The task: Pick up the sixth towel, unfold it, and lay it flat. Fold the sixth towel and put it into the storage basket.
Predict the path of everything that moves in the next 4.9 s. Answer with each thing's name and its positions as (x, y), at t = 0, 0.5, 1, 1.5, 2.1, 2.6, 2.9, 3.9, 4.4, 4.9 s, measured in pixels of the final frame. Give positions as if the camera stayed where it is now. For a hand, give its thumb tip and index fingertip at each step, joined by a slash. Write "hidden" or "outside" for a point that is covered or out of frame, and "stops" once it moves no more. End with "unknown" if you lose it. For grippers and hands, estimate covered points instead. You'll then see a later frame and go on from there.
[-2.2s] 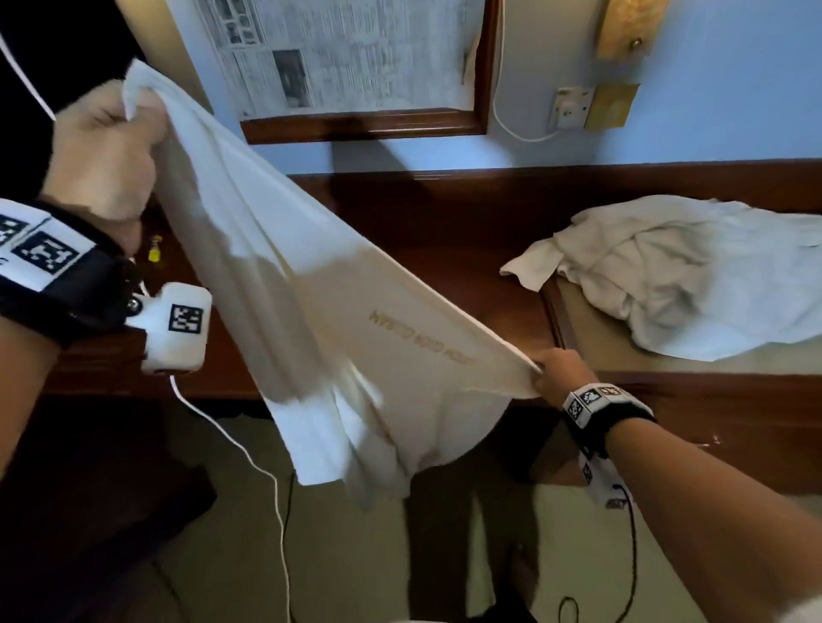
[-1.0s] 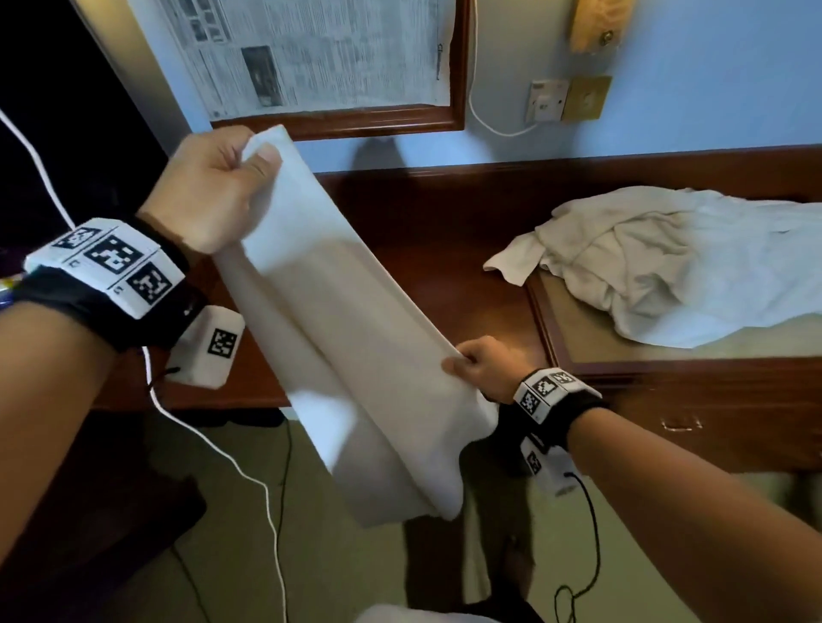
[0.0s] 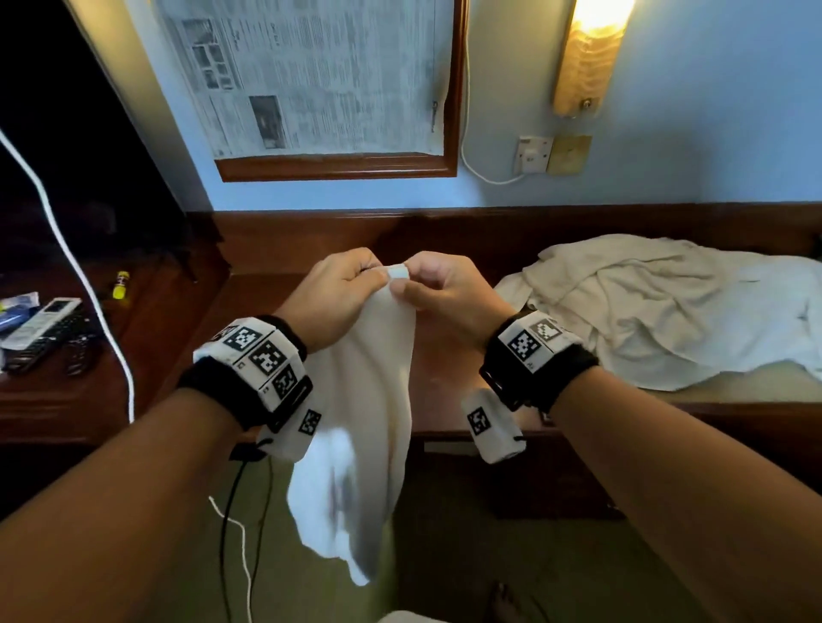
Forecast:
white hotel towel with gold lettering: (360, 417) (438, 384) (450, 407) (381, 387) (418, 400) (448, 425) (446, 433) (361, 439) (344, 395) (341, 314)
left hand: (386, 269)/(378, 291) (388, 308)/(374, 322) (424, 309)/(422, 317) (353, 374)/(348, 373) (256, 402)/(257, 401) (279, 400)/(288, 390) (309, 413)/(277, 416) unknown
right hand: (392, 280)/(397, 288) (435, 155)/(444, 174) (454, 291)/(458, 287) (424, 228)/(422, 226) (505, 250)/(509, 252) (559, 309)/(564, 309) (563, 331)/(570, 326) (584, 371)/(582, 367) (546, 318)/(542, 303) (486, 215)/(489, 206)

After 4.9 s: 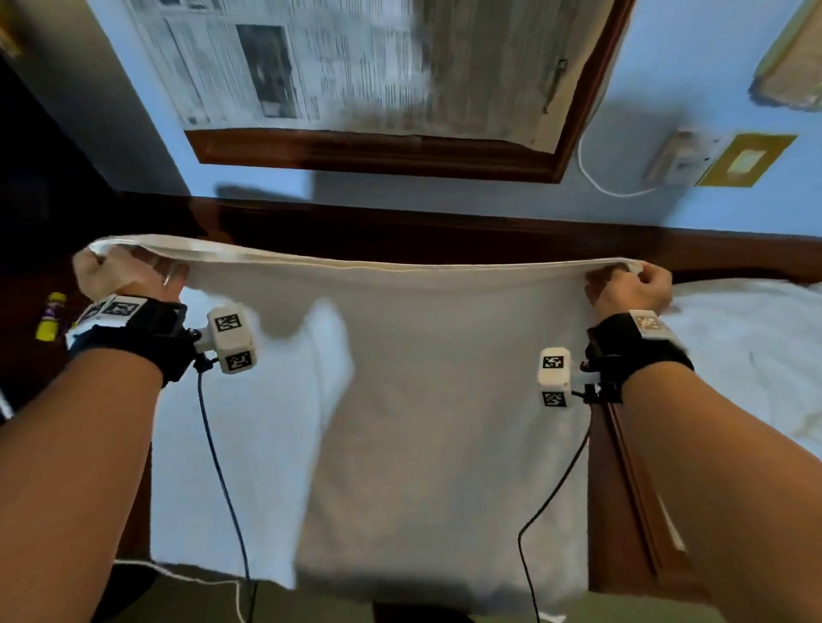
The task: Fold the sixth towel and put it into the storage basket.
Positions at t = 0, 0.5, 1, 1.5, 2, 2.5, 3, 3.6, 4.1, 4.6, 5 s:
white hotel towel with gold lettering: (379, 424) (380, 430) (383, 411) (381, 408) (379, 394) (375, 401) (377, 418) (379, 433) (386, 401) (386, 393) (377, 420)
left hand: (115, 256)/(130, 239) (305, 441)/(289, 399) (316, 411)/(306, 370) (325, 407)/(312, 367) (323, 436)/(306, 395) (258, 532)/(244, 479) (223, 610)/(274, 535) (205, 536)/(220, 553) (238, 392)/(253, 397) (296, 453)/(289, 412) (303, 509)/(289, 465)
right hand: (624, 273)/(632, 259) (483, 468)/(495, 431) (474, 415)/(489, 385) (465, 413)/(482, 382) (466, 445)/(484, 408) (492, 517)/(517, 477) (515, 603)/(483, 548) (553, 565)/(550, 567) (538, 404)/(528, 405) (481, 440)/(490, 411) (448, 485)/(464, 448)

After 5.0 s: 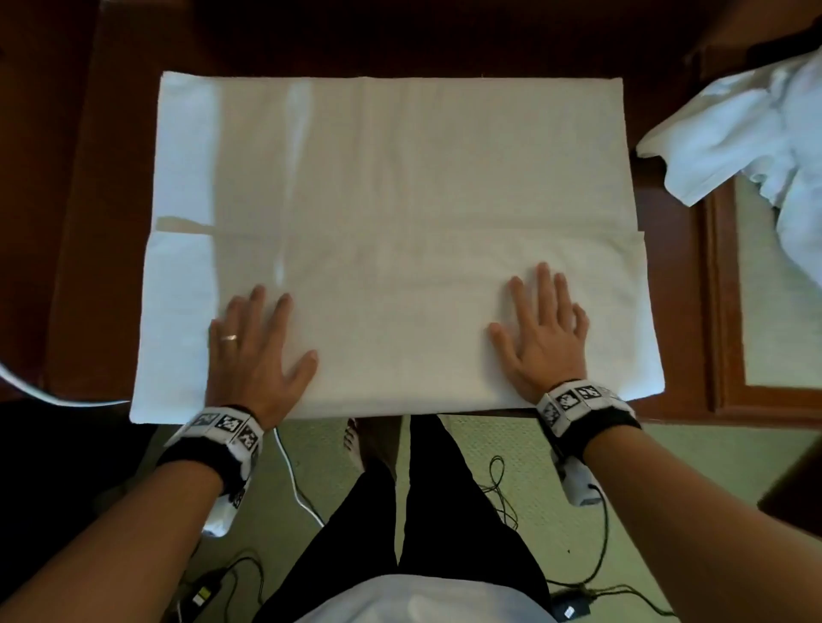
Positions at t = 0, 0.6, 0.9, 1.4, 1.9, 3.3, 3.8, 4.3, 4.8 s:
white hotel towel with gold lettering: (396, 244) (390, 243) (395, 245) (396, 267) (400, 264) (398, 289) (399, 264) (397, 271) (407, 278)
left hand: (313, 355)/(286, 303) (362, 351)/(338, 292) (303, 319)/(286, 261) (230, 304)/(201, 274) (289, 146)/(277, 125) (238, 345)/(226, 329) (274, 328)/(291, 295) (252, 357)/(285, 322) (188, 367)/(204, 332)
right hand: (496, 325)/(515, 280) (562, 282)/(591, 245) (481, 317)/(495, 266) (497, 328)/(504, 290) (543, 162)/(530, 142) (578, 365)/(586, 349) (594, 351)/(579, 306) (612, 392)/(596, 333) (501, 382)/(488, 352)

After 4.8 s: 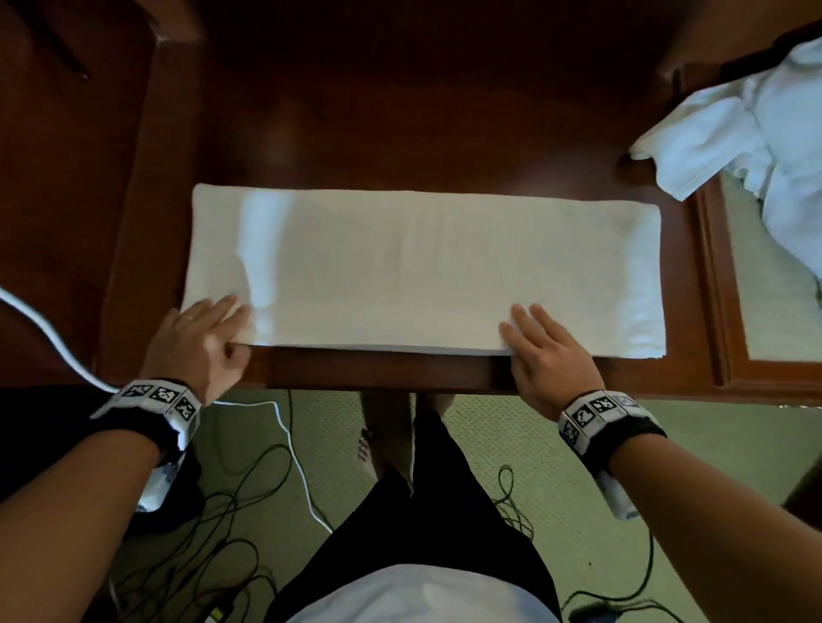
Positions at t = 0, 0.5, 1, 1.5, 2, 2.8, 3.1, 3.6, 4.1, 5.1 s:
white hotel towel with gold lettering: (426, 272) (426, 278) (403, 277) (390, 276) (479, 235) (526, 233) (539, 237) (536, 241) (533, 245) (520, 270)
left hand: (232, 349)/(243, 321) (277, 305)/(256, 261) (410, 299)/(389, 252) (402, 295)/(381, 243) (408, 292)/(395, 259) (386, 258)/(394, 236) (429, 296)/(462, 266) (447, 306)/(453, 293) (426, 317)/(446, 304) (542, 217)/(551, 164)
right hand: (519, 359)/(506, 335) (442, 329)/(446, 287) (494, 298)/(506, 259) (636, 291)/(639, 283) (721, 136)/(741, 132) (483, 344)/(481, 310) (559, 351)/(547, 314) (573, 376)/(577, 347) (572, 392)/(570, 370) (561, 220)/(583, 184)

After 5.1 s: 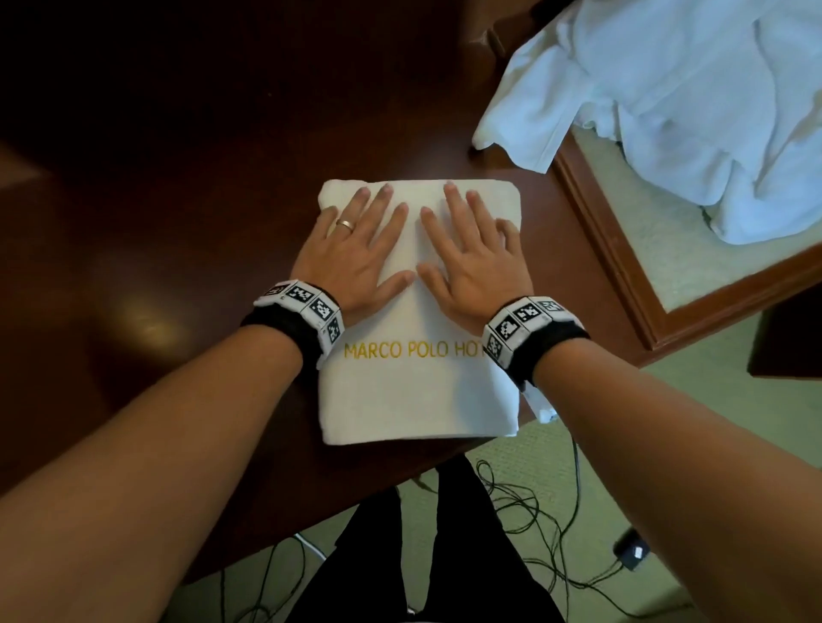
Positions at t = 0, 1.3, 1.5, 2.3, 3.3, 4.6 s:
white hotel towel with gold lettering: (419, 312) (482, 354) (667, 322) outside outside outside
left hand: (406, 271)/(393, 207) (426, 320)/(382, 301) (557, 261)/(504, 244) outside outside outside
right hand: (427, 266)/(434, 215) (517, 330)/(544, 329) (651, 283)/(660, 288) outside outside outside

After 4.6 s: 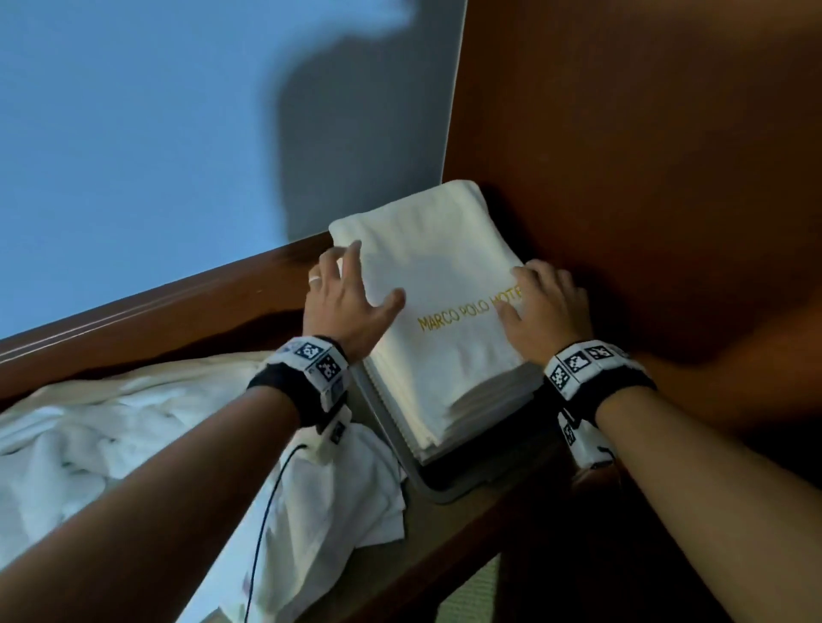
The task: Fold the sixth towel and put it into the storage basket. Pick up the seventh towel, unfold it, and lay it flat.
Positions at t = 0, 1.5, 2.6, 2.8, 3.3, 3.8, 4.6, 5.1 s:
white hotel towel with gold lettering: (437, 293) outside outside outside hidden hidden hidden hidden
white hotel towel with gold lettering: hidden (17, 591) outside outside hidden hidden hidden hidden
left hand: (403, 287)/(357, 241) outside outside outside unknown
right hand: (499, 304)/(513, 276) (179, 482)/(200, 481) outside outside unknown

